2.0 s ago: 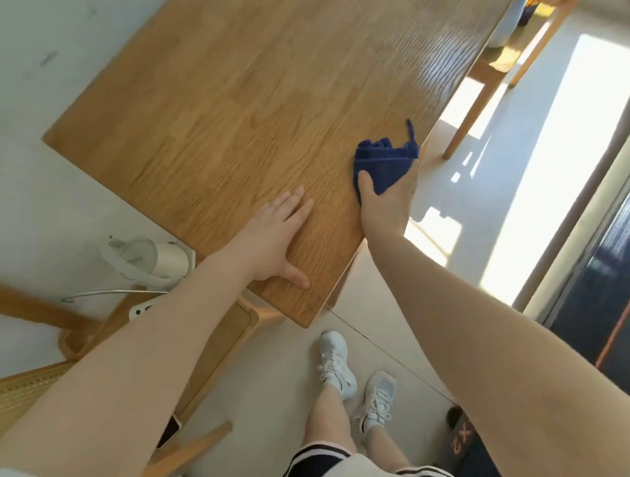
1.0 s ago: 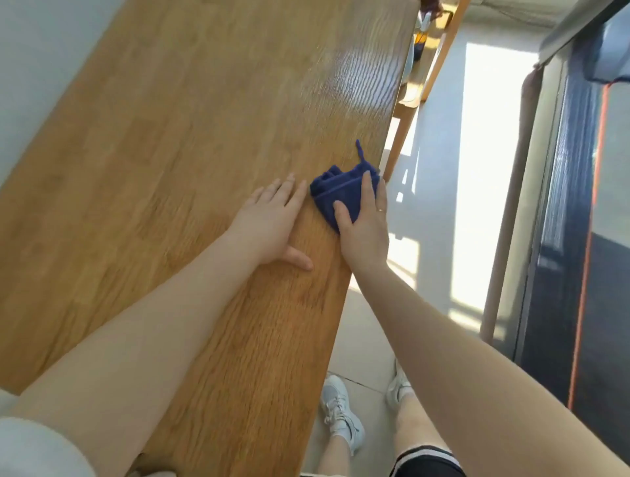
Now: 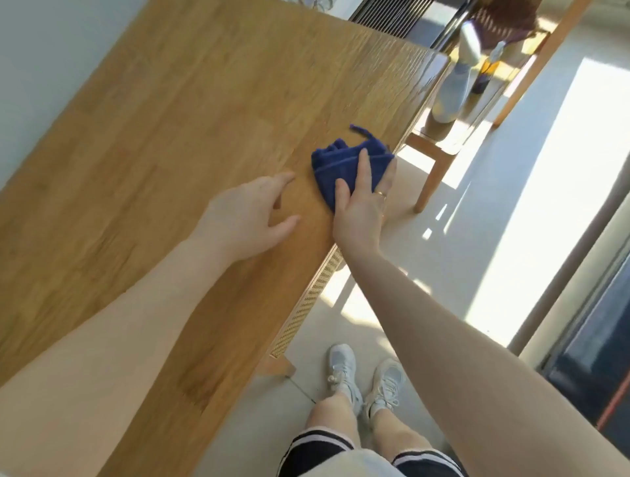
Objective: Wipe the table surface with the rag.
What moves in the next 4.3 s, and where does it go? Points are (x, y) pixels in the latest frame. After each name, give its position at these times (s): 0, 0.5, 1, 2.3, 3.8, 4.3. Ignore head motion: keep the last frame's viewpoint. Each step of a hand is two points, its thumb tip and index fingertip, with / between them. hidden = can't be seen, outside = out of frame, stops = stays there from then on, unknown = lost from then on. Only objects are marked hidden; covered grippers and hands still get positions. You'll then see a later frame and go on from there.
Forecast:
dark blue rag: (348, 171) (381, 120) (404, 65) (322, 34) (262, 14) (215, 0)
left hand: (300, 211)/(297, 163) (333, 118)/(325, 78) (362, 97)/(310, 36) (366, 91)/(302, 45) (257, 33)/outside (224, 27)/outside
right hand: (340, 176)/(365, 146) (378, 128)/(404, 95) (412, 61)/(415, 43) (324, 30)/(309, 10) (261, 9)/outside outside

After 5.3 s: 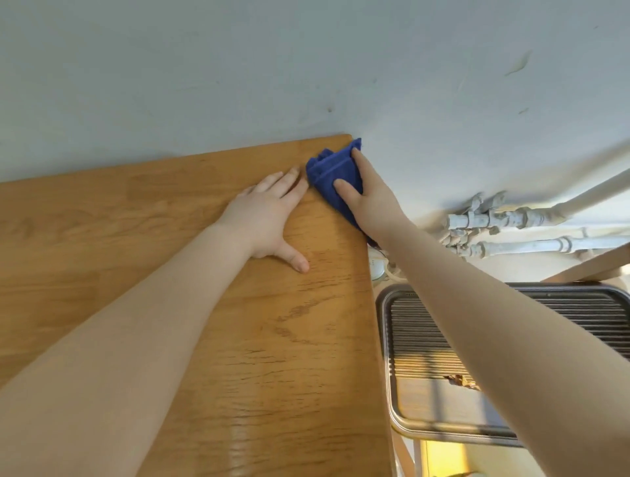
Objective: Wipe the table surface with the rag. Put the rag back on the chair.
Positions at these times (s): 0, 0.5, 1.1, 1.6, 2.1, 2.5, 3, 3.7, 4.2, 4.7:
dark blue rag: (337, 180) (343, 269) (348, 295) (324, 325) (334, 305) (353, 347) outside outside outside outside
left hand: (310, 272)/(307, 172) (313, 265)/(295, 159) (299, 410)/(284, 281) (259, 442)/(253, 310) outside/(265, 341) outside/(278, 351) outside/(279, 460) outside outside outside
right hand: (337, 179)/(353, 147) (340, 280)/(362, 232) (346, 306)/(368, 259) (303, 345)/(301, 300) (333, 317)/(343, 272) (352, 361)/(380, 309) outside outside outside outside

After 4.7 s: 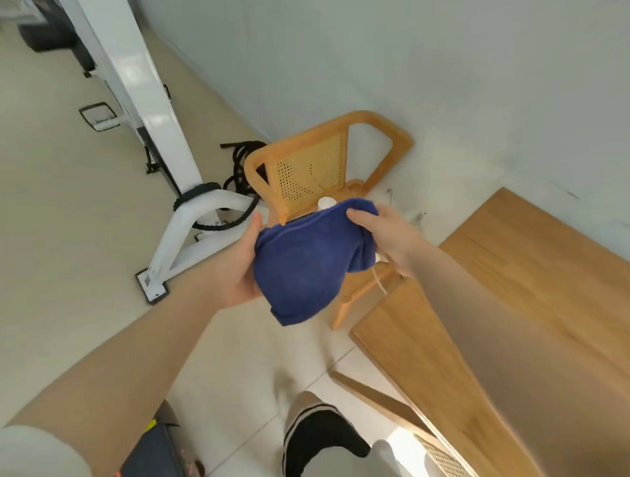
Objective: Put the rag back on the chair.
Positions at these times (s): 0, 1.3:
dark blue rag: (311, 259) (300, 135)
left hand: (265, 215)/(300, 230) (293, 131)/(297, 136)
right hand: (346, 209)/(337, 212) (309, 133)/(316, 142)

